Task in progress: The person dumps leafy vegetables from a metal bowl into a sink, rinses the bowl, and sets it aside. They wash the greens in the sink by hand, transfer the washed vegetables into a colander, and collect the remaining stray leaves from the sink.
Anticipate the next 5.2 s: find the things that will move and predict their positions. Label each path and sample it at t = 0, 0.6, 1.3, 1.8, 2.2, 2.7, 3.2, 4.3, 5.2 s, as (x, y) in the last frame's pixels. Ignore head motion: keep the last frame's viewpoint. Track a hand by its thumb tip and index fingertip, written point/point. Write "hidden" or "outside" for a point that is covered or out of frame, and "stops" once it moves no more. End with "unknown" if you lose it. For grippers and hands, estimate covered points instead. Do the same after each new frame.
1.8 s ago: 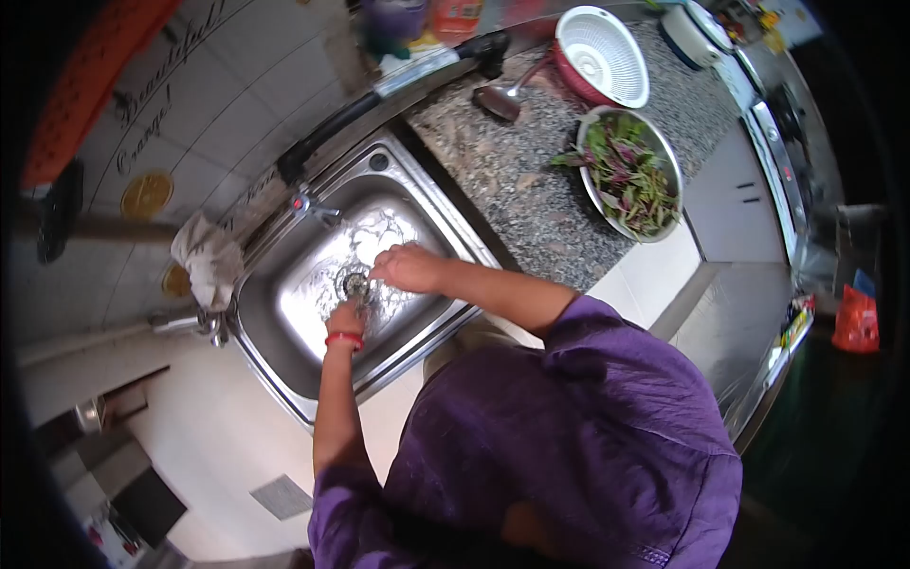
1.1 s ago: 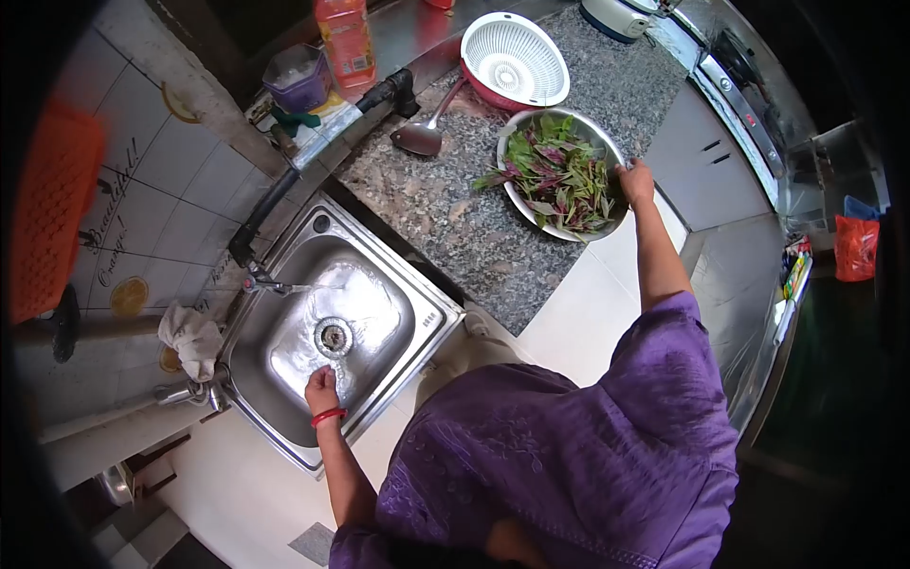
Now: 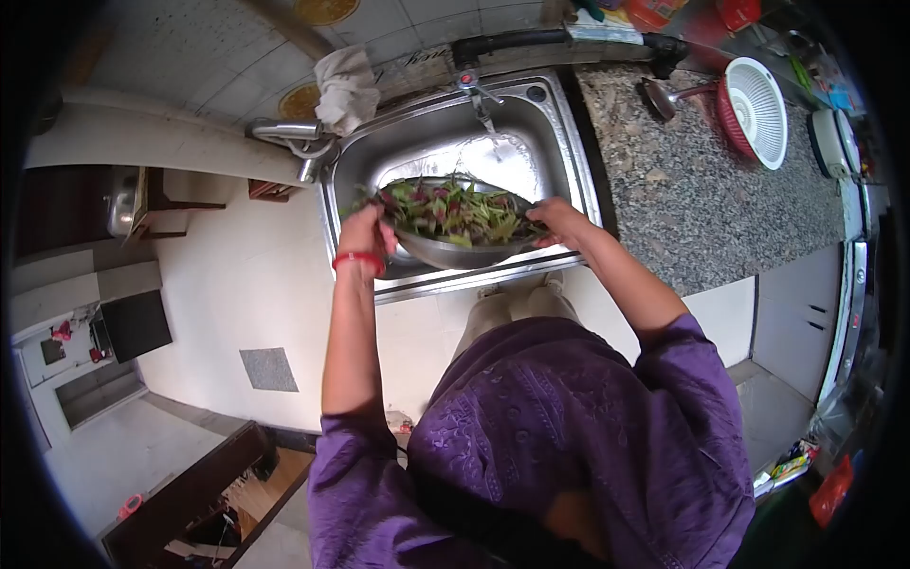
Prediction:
round metal bowl: (458, 232) (395, 254) (373, 257) (339, 294) (330, 311) (341, 292) (430, 205) (486, 187) (469, 168)
green and purple leafy vegetables: (455, 212) (449, 182) (449, 182) (432, 187) (425, 194) (416, 193) (362, 206) stops
left hand: (377, 205)/(388, 213) (319, 207)/(317, 220) (315, 284)/(318, 287) (283, 351)/(286, 352) (279, 374)/(281, 372) (292, 353)/(293, 345) (387, 244)/(383, 251) (422, 218)/(418, 231) (410, 206)/(406, 211)
right hand: (529, 214)/(528, 214) (460, 234)/(470, 253) (475, 149)/(477, 149) (428, 228)/(424, 188) (461, 180)/(461, 166) (470, 184)/(471, 155) (499, 179)/(509, 175) (536, 137)/(542, 139) (540, 164)/(548, 163)

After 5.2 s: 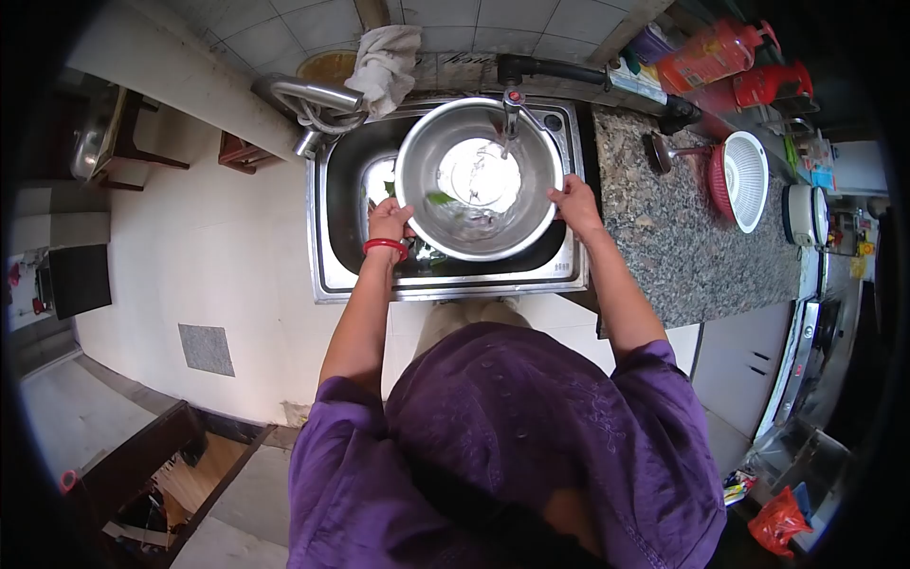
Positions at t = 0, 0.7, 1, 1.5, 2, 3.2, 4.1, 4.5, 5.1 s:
round metal bowl: (479, 179) (496, 213) (512, 206) (499, 205) (478, 209) (513, 180) (485, 218) (513, 200) (519, 205)
left hand: (410, 205)/(406, 209) (424, 229)/(424, 236) (455, 247)/(454, 254) (429, 231)/(427, 231) (443, 247)/(438, 240) (445, 171)/(447, 181) (414, 206)/(407, 220) (436, 183)/(443, 193) (446, 197)/(451, 194)
right hand: (550, 191)/(557, 192) (567, 177)/(565, 168) (563, 143)/(563, 136) (577, 182)/(579, 164) (504, 156)/(528, 148) (572, 179)/(572, 174) (552, 218)/(552, 217) (572, 201)/(570, 195) (575, 210)/(582, 188)

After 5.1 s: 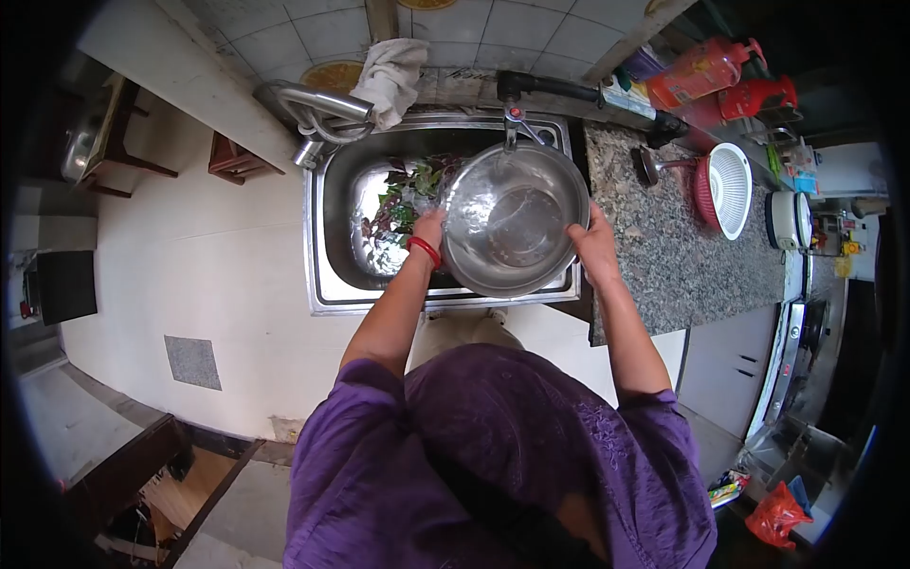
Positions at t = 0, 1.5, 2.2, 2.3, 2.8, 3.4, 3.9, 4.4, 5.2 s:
round metal bowl: (515, 218) (598, 261) (640, 256) (641, 257) (645, 265) (686, 388) (622, 325) hidden hidden
white plastic colander: (728, 191) (728, 191) (728, 191) (728, 191) (728, 191) (728, 191) (728, 191) (728, 191) (646, 255)
red plastic basin: (702, 193) (702, 193) (702, 193) (702, 193) (702, 193) (702, 193) (702, 193) (702, 193) (628, 318)
left hand: (441, 210)/(446, 207) (516, 247)/(521, 228) (581, 246)/(577, 235) (582, 249)/(578, 239) (601, 255)/(600, 248) (494, 264)/(496, 262) (517, 276)/(517, 274) (538, 302)/(537, 300) (617, 309)/(608, 297)
right hand: (571, 222)/(577, 201) (656, 288)/(675, 269) (683, 272)/(684, 265) (685, 269)/(683, 263) (678, 281)/(670, 280) (671, 425)/(664, 426) (623, 330)/(615, 335) (738, 286)/(729, 293) (695, 282)/(695, 266)

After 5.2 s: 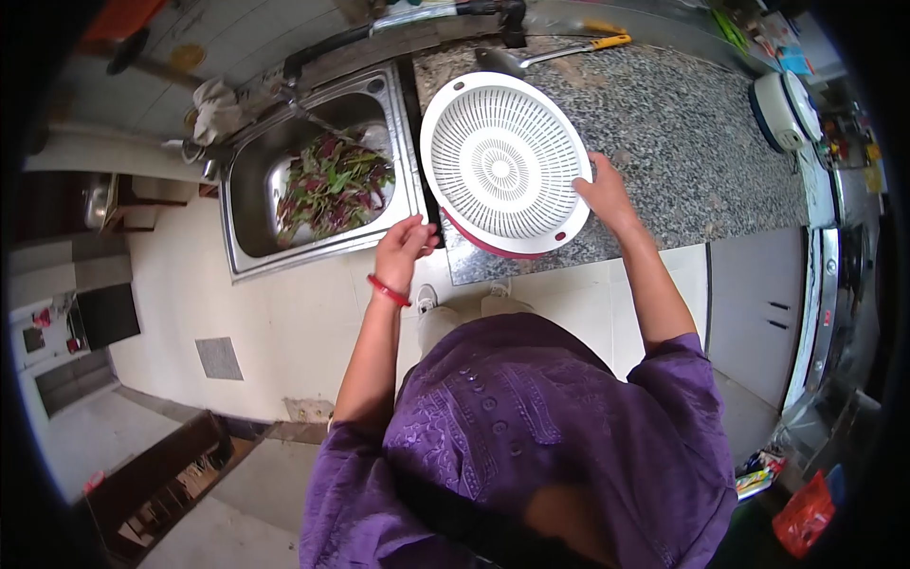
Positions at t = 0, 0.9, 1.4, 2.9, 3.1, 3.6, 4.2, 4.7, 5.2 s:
white plastic colander: (505, 164) (356, 179) (223, 174) (232, 221) (220, 227) (212, 251) (212, 254) (210, 265) (213, 250)
red plastic basin: (483, 243) (501, 184) (501, 184) (518, 158) (496, 145) (388, 170) (362, 147) (330, 158) (329, 167)
left hand: (420, 228)/(421, 218) (329, 273)/(315, 272) (159, 245)/(171, 226) (185, 256)/(196, 238) (181, 267)/(190, 247) (181, 295)/(190, 275) (182, 299)/(190, 281) (181, 310)/(189, 294) (179, 294)/(190, 277)
right hand: (582, 179)/(585, 160) (410, 108)/(411, 111) (275, 167)/(280, 162) (503, 215)/(482, 215) (474, 215)/(469, 207) (356, 191)/(363, 181) (345, 182)/(341, 182) (327, 184)/(322, 187) (303, 215)/(288, 213)

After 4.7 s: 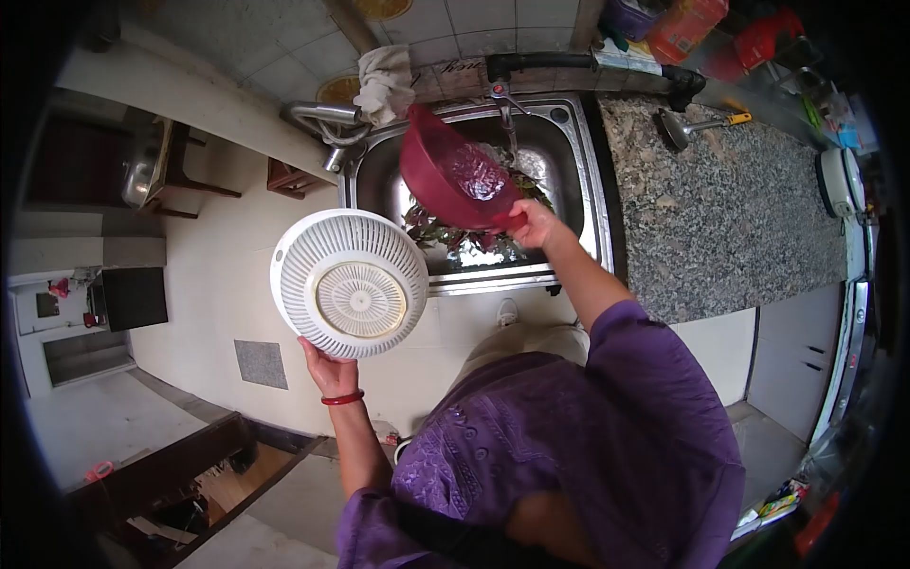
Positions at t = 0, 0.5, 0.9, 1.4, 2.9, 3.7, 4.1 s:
white plastic colander: (350, 283) (358, 266) (376, 253) (430, 216) (437, 136) (671, 185) (738, 209)
red plastic basin: (458, 174) (465, 184) (563, 211) (700, 190) stops
left hand: (300, 337)/(312, 316) (304, 318)/(319, 296) (316, 305)/(331, 283) (356, 267)/(376, 245) (411, 246)/(409, 230) (497, 252)/(493, 241) (606, 249)/(602, 244)
right hand: (511, 211)/(500, 212) (512, 246)/(487, 239) (626, 265)/(615, 260) (678, 287)/(666, 282) (521, 107)/(496, 114) (672, 284)/(672, 278) (713, 259)/(719, 255)

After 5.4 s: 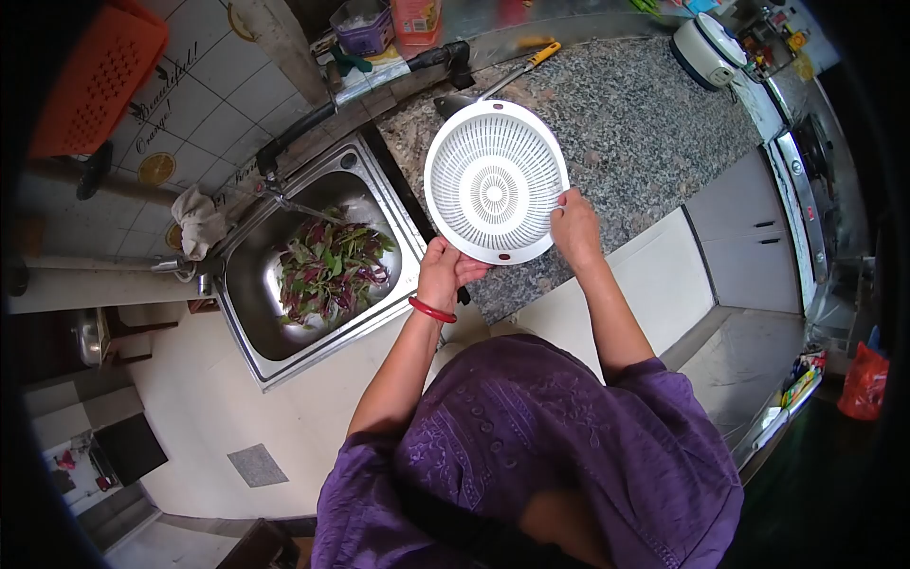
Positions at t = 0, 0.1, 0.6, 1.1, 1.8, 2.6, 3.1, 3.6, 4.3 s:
white plastic colander: (496, 182) (496, 182) (488, 186) (457, 182) stops
red plastic basin: (476, 260) (478, 261) (460, 218) (435, 230) stops
left hand: (455, 237)/(462, 242) (457, 239)/(463, 243) (408, 287)/(415, 287) (288, 343)/(290, 342) (286, 340)/(286, 345) (259, 356)/(260, 352) (408, 505)/(412, 508) (451, 494)/(454, 492) (438, 495)/(441, 492)
right hand: (559, 208)/(566, 200) (558, 208)/(565, 202) (539, 225)/(534, 234) (353, 288)/(356, 286) (275, 190)/(277, 185) (329, 332)/(331, 326) (330, 329)/(338, 322) stops

